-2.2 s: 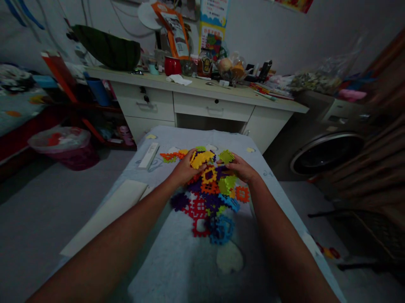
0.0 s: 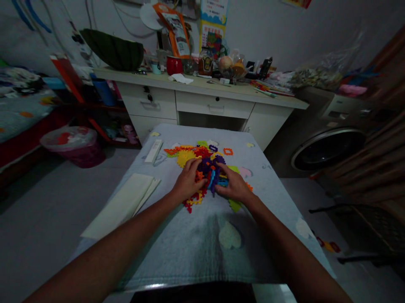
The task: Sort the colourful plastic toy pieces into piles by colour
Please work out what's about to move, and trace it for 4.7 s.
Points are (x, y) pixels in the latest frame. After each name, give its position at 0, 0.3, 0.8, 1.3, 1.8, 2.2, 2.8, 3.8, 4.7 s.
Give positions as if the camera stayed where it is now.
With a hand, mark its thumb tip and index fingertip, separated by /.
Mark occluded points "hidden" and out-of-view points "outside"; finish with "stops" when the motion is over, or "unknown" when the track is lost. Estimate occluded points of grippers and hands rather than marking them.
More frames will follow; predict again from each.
pile of colourful plastic toy pieces: (206, 173) (203, 174) (204, 174) (208, 181) (206, 178) (208, 177) (206, 179) stops
left hand: (205, 179)/(204, 160) (193, 156)/(191, 146) (200, 155)/(195, 150) (221, 156)/(222, 149) (191, 212)/(186, 172) (199, 201)/(195, 168) (199, 164)/(197, 148) (210, 148)/(210, 152) (198, 215)/(195, 176)
right hand: (215, 187)/(214, 164) (218, 159)/(222, 150) (222, 172)/(227, 162) (216, 169)/(215, 159) (210, 145)/(218, 140) (204, 155)/(208, 149) (206, 157)/(204, 151) (216, 185)/(219, 161) (201, 149)/(206, 143)

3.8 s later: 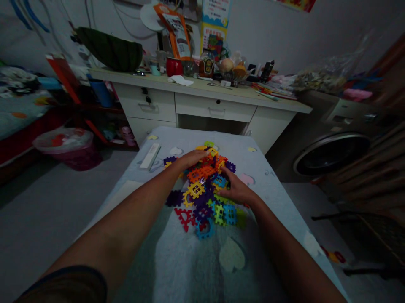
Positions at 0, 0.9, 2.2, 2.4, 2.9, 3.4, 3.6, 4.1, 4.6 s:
pile of colourful plastic toy pieces: (205, 188) (205, 186) (207, 187) (204, 187) (202, 178) (198, 180) (200, 180) (201, 180) (197, 184)
left hand: (210, 153)/(210, 158) (197, 227)/(194, 184) (188, 177)/(178, 161) (187, 171)/(176, 160) (189, 173)/(183, 163) (181, 167)/(182, 162) stops
right hand: (217, 194)/(220, 168) (200, 154)/(206, 148) (235, 212)/(236, 175) (227, 226)/(229, 185) (214, 193)/(213, 172) (209, 153)/(210, 155) (227, 153)/(230, 154) (210, 143)/(211, 150) (191, 150)/(196, 148)

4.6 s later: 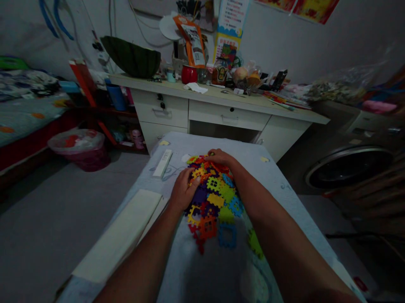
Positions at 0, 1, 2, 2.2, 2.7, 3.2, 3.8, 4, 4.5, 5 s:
pile of colourful plastic toy pieces: (211, 195) (213, 202) (220, 200) (220, 200) (219, 199) (222, 198) (218, 198) stops
left hand: (198, 178)/(197, 170) (195, 175)/(195, 169) (206, 184)/(203, 174) (207, 184)/(204, 172) (207, 239)/(201, 186) (218, 218)/(209, 184) (202, 184)/(196, 172) (197, 171)/(196, 169) (198, 173)/(197, 171) (198, 168)/(199, 167)
right hand: (204, 158)/(208, 156) (206, 179)/(201, 177) (251, 248)/(256, 198) (251, 256)/(259, 206) (239, 208)/(242, 191) (260, 193)/(254, 185) (256, 197)/(252, 191) (255, 198)/(251, 195) (246, 197)/(245, 189) (237, 194)/(237, 189)

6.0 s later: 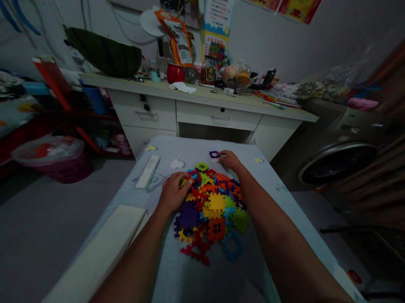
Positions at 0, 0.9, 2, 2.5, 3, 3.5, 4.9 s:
orange square frame piece: hidden hidden (226, 176) (228, 174) (228, 174) (239, 169) (256, 175)
right hand: (219, 159)/(217, 156) (209, 176)/(206, 174) (227, 179)/(225, 177) (227, 175)/(228, 176) (230, 174)/(228, 175) (245, 165)/(239, 163) (225, 177)/(224, 179)

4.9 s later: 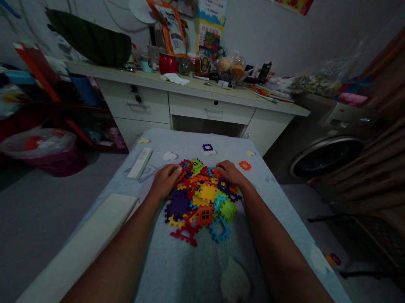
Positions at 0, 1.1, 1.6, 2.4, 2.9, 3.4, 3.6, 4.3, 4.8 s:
small orange toothed piece: hidden (214, 172) (254, 157) (244, 164) stops
lime green square piece: hidden hidden (235, 185) (235, 185) (235, 185) (235, 181) (241, 177) (252, 180) (250, 181)
right hand: (216, 169)/(215, 170) (213, 175)/(211, 171) (254, 163)/(256, 162) (248, 166)/(248, 164) (238, 181)/(234, 180) (239, 176)/(236, 176) (247, 175)/(241, 173) (255, 180)/(255, 179) (245, 174)/(245, 175)

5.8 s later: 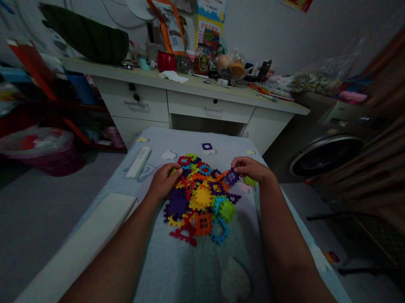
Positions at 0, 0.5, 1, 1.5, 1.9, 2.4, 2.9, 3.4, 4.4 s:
purple window piece: (231, 178) (229, 171) (214, 145) (206, 147) stops
orange square toothed piece: hidden (213, 173) (213, 173) (213, 173) (214, 171) (248, 158) (245, 163) stops
purple cut-out piece: hidden hidden hidden hidden hidden (219, 174) (219, 174) (220, 173) (208, 148)
right hand: (234, 172)/(234, 169) (230, 166)/(226, 166) (219, 146)/(217, 144) (217, 157)/(215, 155) (214, 178)/(214, 170) (245, 164)/(247, 158) (252, 165)/(252, 164) (219, 178)/(220, 172) (209, 153)/(209, 147)

